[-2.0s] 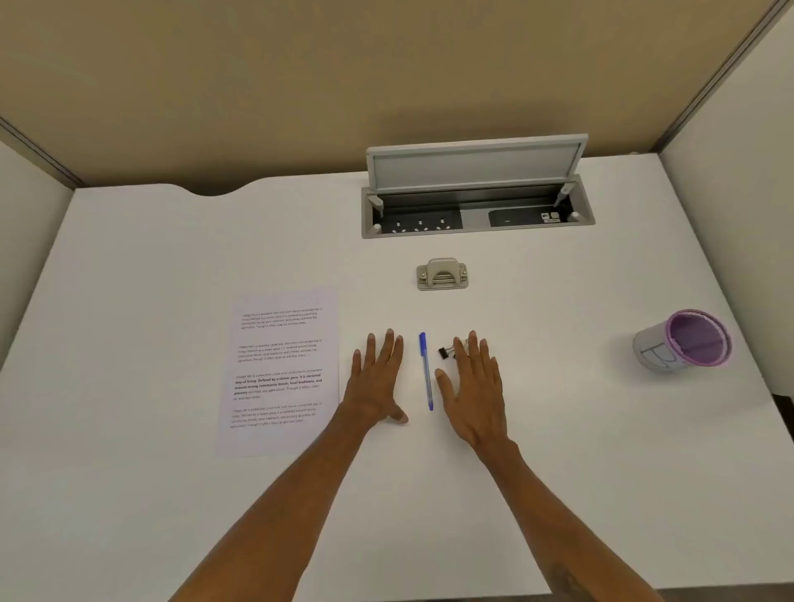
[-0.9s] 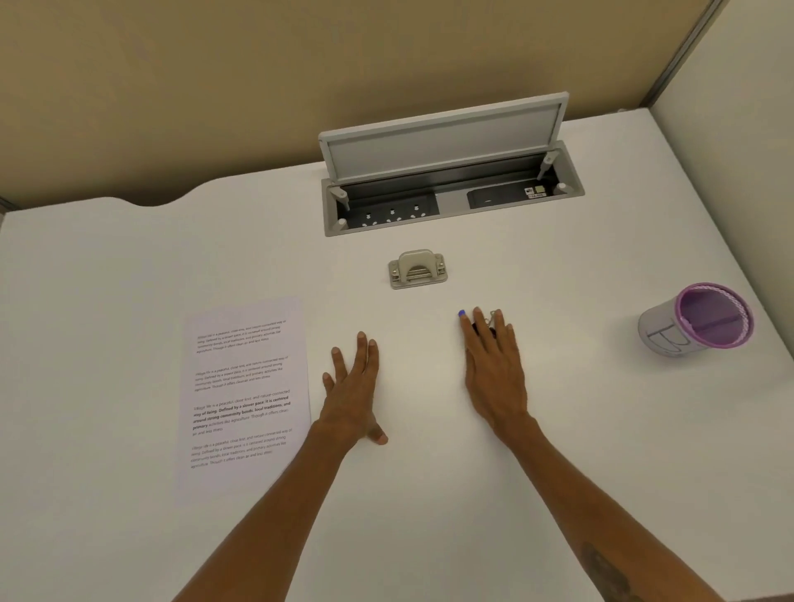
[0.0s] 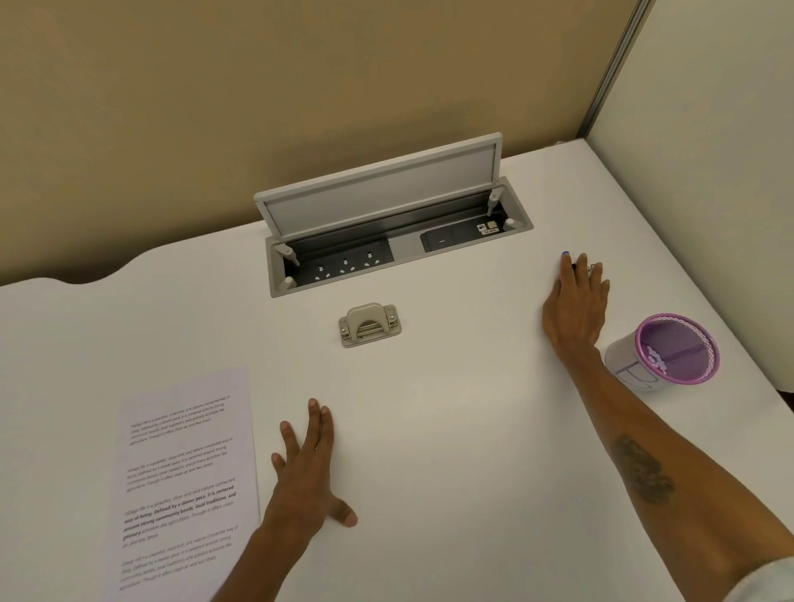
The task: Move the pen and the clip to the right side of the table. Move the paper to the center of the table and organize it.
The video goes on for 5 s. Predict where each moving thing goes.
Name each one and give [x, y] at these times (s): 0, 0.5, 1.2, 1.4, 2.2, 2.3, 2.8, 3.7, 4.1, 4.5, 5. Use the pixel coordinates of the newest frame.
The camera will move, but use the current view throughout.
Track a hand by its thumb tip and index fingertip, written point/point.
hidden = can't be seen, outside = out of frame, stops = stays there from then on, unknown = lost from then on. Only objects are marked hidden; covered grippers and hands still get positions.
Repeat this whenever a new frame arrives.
blue pen: [530, 323] [576, 284] stops
stack of printed paper: [181, 487] [181, 487] [181, 487] [181, 487] [181, 487] [181, 487] [181, 487] [184, 491] [188, 492] [188, 490] [216, 477]
left hand: [358, 518]/[316, 407] [357, 518]/[317, 407] [356, 519]/[316, 408] [355, 520]/[317, 408] [355, 520]/[322, 419] [354, 522]/[323, 426] [340, 512]/[318, 445] [141, 540]/[101, 534] [154, 543]/[108, 533] [151, 542]/[104, 528] [119, 513]/[131, 530]
right hand: [566, 282]/[575, 259] [576, 278]/[584, 256] [579, 276]/[588, 255] [571, 278]/[582, 256] [487, 385]/[494, 356] [467, 405]/[473, 373] [385, 445]/[385, 408] [252, 492]/[257, 468] [224, 494]/[247, 466] [234, 505]/[243, 477] [267, 492]/[270, 457]

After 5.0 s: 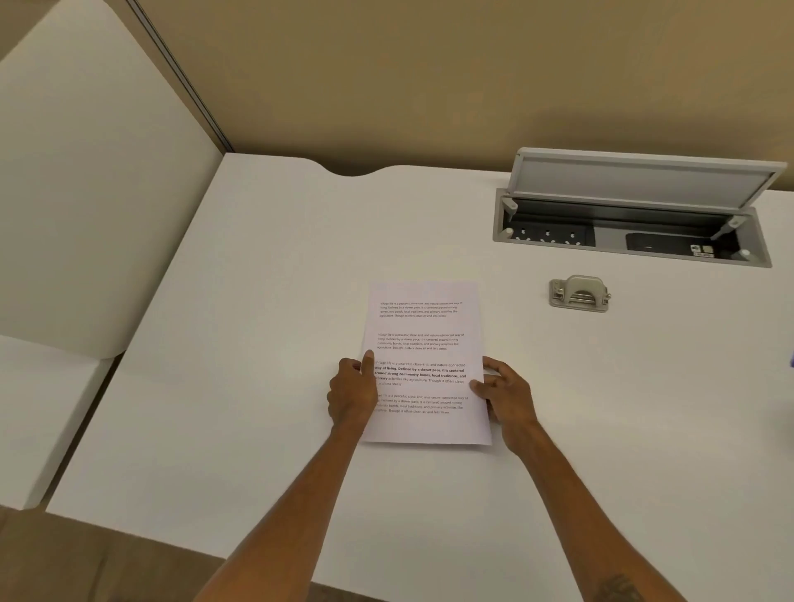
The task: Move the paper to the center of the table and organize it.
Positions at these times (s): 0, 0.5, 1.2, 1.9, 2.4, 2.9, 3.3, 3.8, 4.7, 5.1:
stack of printed paper: [424, 361] [443, 360] [467, 358] [519, 389] [520, 389] [520, 389] [522, 391] [509, 382] [503, 393] [502, 393]
left hand: [367, 354]/[360, 370] [390, 364]/[384, 366] [433, 375]/[432, 373] [439, 365]/[424, 346] [437, 368]/[427, 348] [437, 366]/[426, 347] [441, 365]/[435, 351] [474, 383]/[465, 375] [467, 395]/[455, 375] [460, 385]/[449, 367]
right hand: [472, 388]/[477, 365] [493, 386]/[503, 353] [516, 406]/[517, 389] [583, 403]/[604, 376] [590, 404]/[625, 380] [598, 408]/[623, 382] [597, 411]/[605, 392] [559, 431]/[568, 420] [562, 394]/[569, 405] [557, 403]/[552, 396]

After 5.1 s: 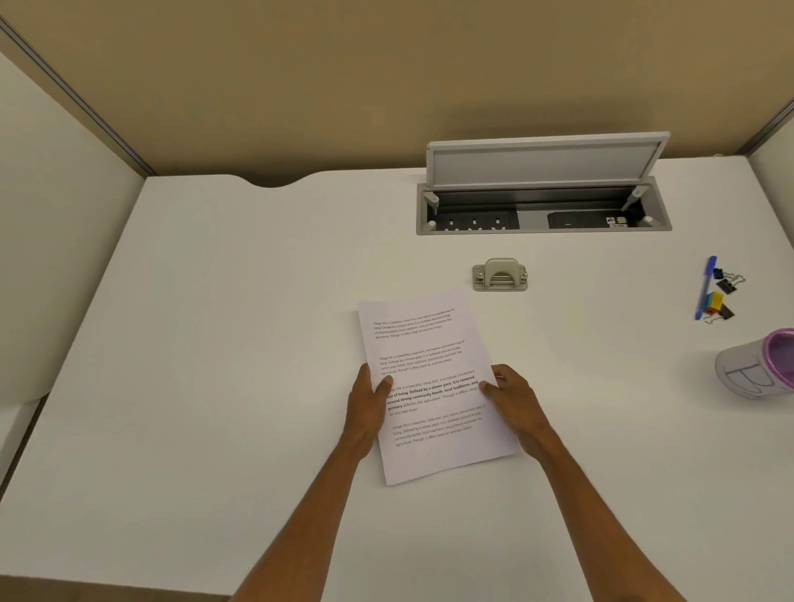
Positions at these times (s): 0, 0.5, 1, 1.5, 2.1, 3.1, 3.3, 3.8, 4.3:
stack of printed paper: [433, 381] [447, 379] [495, 375] [475, 398] [481, 385] [508, 348] [508, 346] [506, 339] [505, 333]
left hand: [389, 378]/[380, 362] [402, 372]/[401, 362] [429, 389]/[430, 383] [413, 389]/[414, 383] [390, 360]/[396, 363] [425, 321]/[418, 313] [425, 321]/[418, 313] [425, 313]/[418, 306] [422, 308]/[417, 302]
right hand: [482, 383]/[479, 377] [485, 363]/[483, 350] [520, 402]/[531, 385] [570, 384]/[548, 387] [564, 357]/[559, 360] [589, 337]/[585, 335] [589, 334]/[586, 332] [587, 325]/[583, 321] [584, 317]/[580, 314]

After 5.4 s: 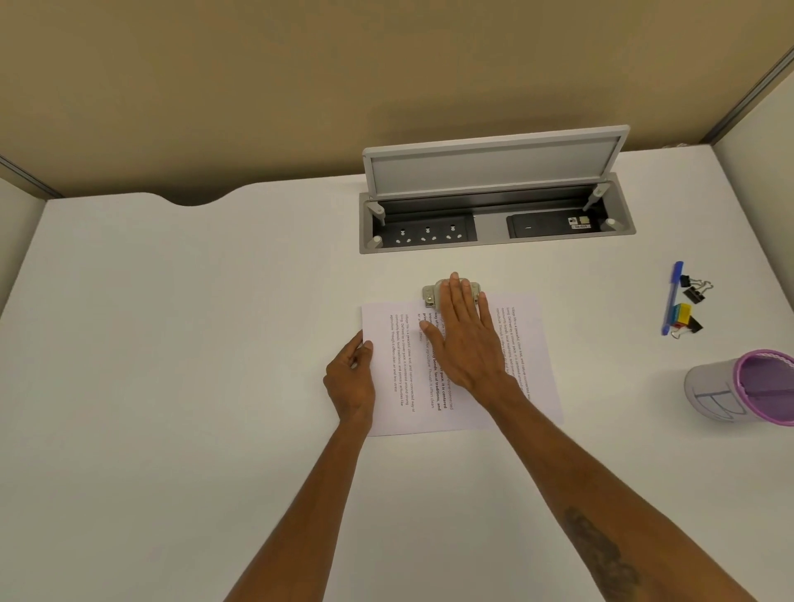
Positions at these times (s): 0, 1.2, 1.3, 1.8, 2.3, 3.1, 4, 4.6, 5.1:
stack of printed paper: [459, 362] [457, 362] [456, 364] [452, 376] [424, 404] [435, 430] [412, 434] [409, 426] [407, 374]
left hand: [364, 344]/[360, 334] [366, 344]/[365, 340] [370, 346]/[366, 341] [369, 366]/[362, 356] [335, 401]/[329, 389] [339, 428]/[340, 421] [356, 411]/[361, 407] [353, 408]/[362, 403] [342, 378]/[349, 366]
right hand: [424, 322]/[449, 280] [418, 320]/[447, 278] [438, 314]/[462, 277] [566, 398]/[575, 387] [541, 393]/[532, 398] [470, 461]/[483, 438] [455, 422]/[455, 403] [462, 413]/[467, 428] [471, 379]/[461, 384]

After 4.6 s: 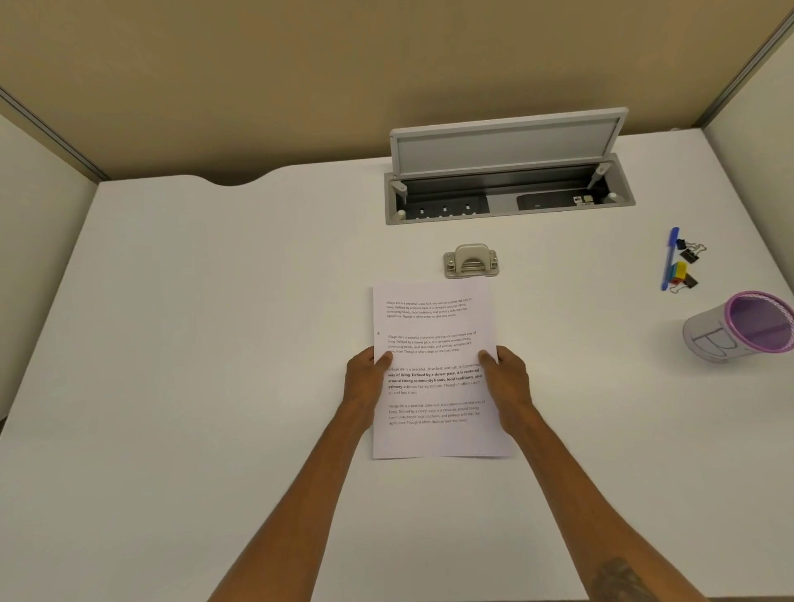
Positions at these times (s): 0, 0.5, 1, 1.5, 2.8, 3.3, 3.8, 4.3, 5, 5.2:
stack of printed paper: [437, 367] [439, 310] [443, 314] [449, 326] [425, 324] [428, 314] [434, 312] [411, 285] [311, 344] [305, 348]
left hand: [385, 353]/[394, 348] [382, 313]/[388, 303] [397, 327]/[386, 304] [391, 323]/[385, 302] [370, 317]/[374, 304] [378, 319]/[373, 299] [388, 321]/[377, 298] [364, 291]/[362, 283] [260, 341]/[260, 342] [256, 341]/[253, 341]
right hand: [484, 355]/[489, 366] [495, 312]/[486, 318] [489, 336]/[493, 314] [493, 337]/[501, 317] [490, 347]/[485, 328] [485, 342]/[482, 324] [486, 334]/[486, 310] [474, 306]/[467, 297] [352, 346]/[350, 345] [344, 345]/[346, 346]

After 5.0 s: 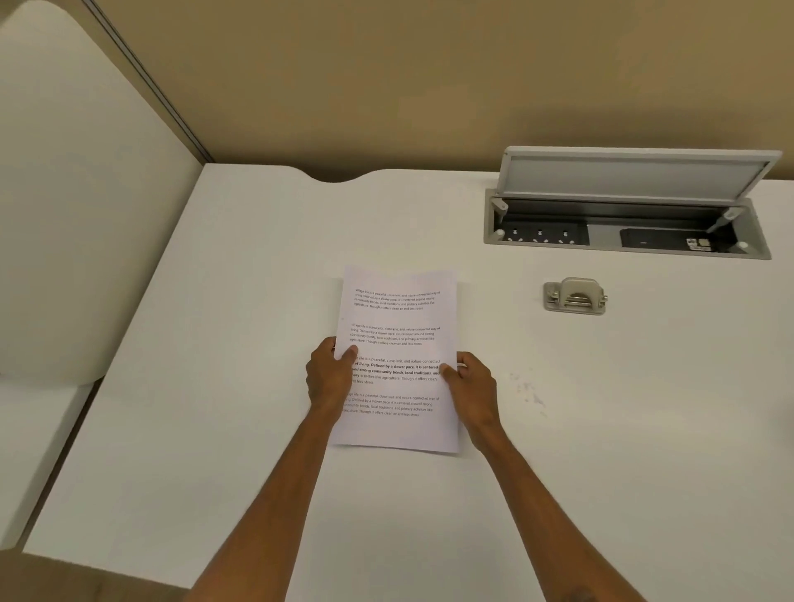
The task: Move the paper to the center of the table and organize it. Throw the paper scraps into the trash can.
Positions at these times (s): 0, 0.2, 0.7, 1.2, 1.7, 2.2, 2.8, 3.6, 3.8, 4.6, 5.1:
small paper scraps: [530, 392] [530, 392] [530, 392] [530, 392] hidden hidden hidden hidden hidden hidden [576, 395]
left hand: [351, 347]/[348, 347] [345, 346]/[339, 344] [332, 344]/[327, 336] [332, 347]/[320, 336] [438, 364]/[440, 344] [495, 395]/[486, 363] [469, 428]/[480, 373] [500, 398]/[485, 368] [483, 411]/[480, 370] [521, 412]/[509, 375] [520, 412]/[509, 375]
right hand: [444, 368]/[442, 366] [434, 365]/[434, 366] [443, 371]/[442, 357] [438, 373]/[446, 358] [507, 388]/[514, 368] [497, 382]/[509, 351] [529, 446]/[544, 403] [513, 387]/[540, 356] [533, 403]/[566, 375] [569, 434]/[577, 395] [585, 403]/[587, 393]

